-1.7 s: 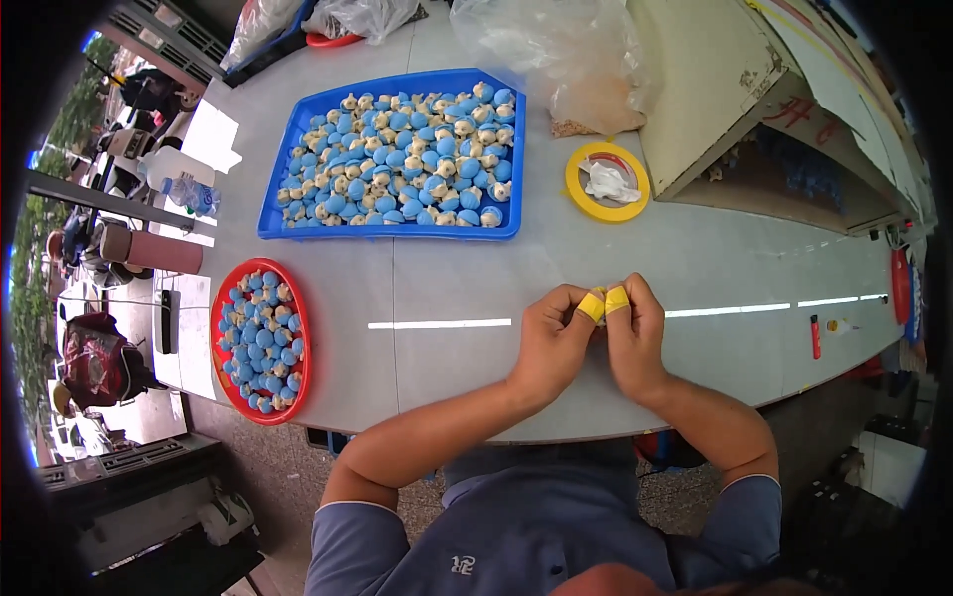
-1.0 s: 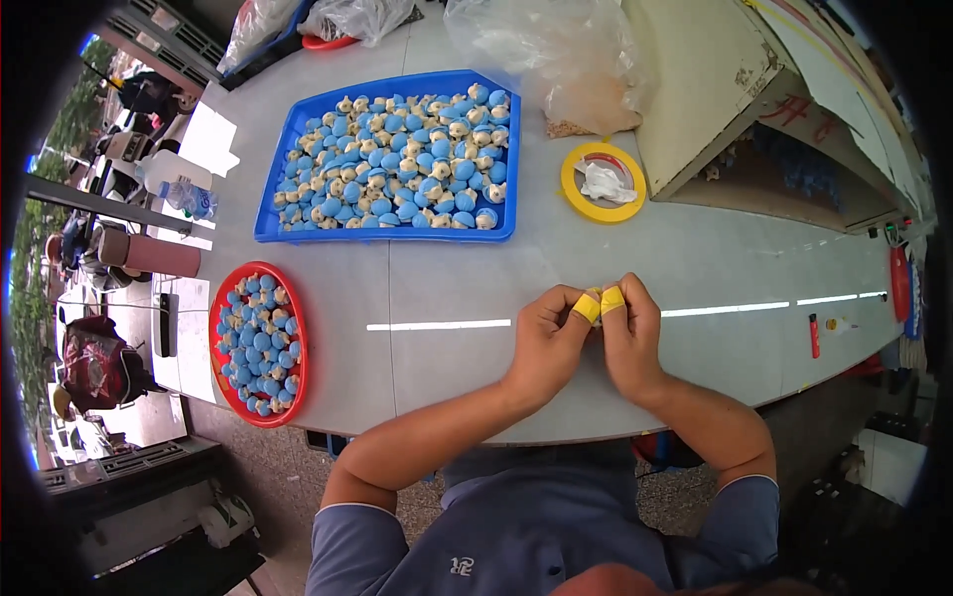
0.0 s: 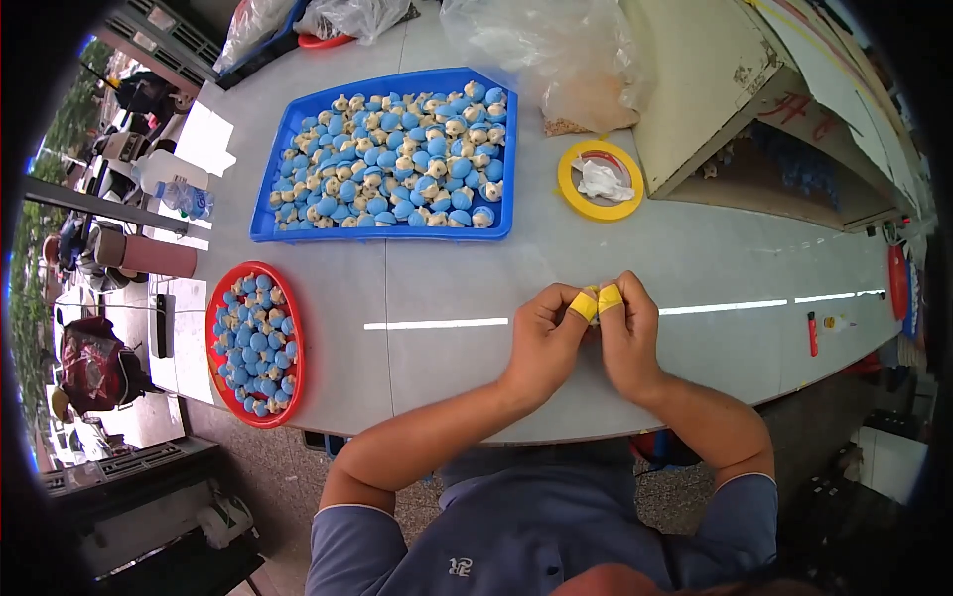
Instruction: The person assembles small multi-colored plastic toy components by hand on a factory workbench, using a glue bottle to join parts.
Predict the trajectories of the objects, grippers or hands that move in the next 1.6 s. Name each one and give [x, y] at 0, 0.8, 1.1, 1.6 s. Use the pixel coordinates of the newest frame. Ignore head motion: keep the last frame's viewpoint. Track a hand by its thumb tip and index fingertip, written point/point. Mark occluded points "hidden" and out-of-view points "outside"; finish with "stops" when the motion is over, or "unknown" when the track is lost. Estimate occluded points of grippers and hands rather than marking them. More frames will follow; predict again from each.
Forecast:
small blue and cream plastic toy: [594, 314] [594, 313] [584, 281] [593, 279]
left hand: [590, 297]/[596, 303] [589, 297]/[596, 301] [579, 281]/[580, 270] [577, 281]/[582, 263]
right hand: [605, 289]/[616, 311] [605, 288]/[613, 310] [600, 289]/[600, 281] [613, 278]/[606, 270]

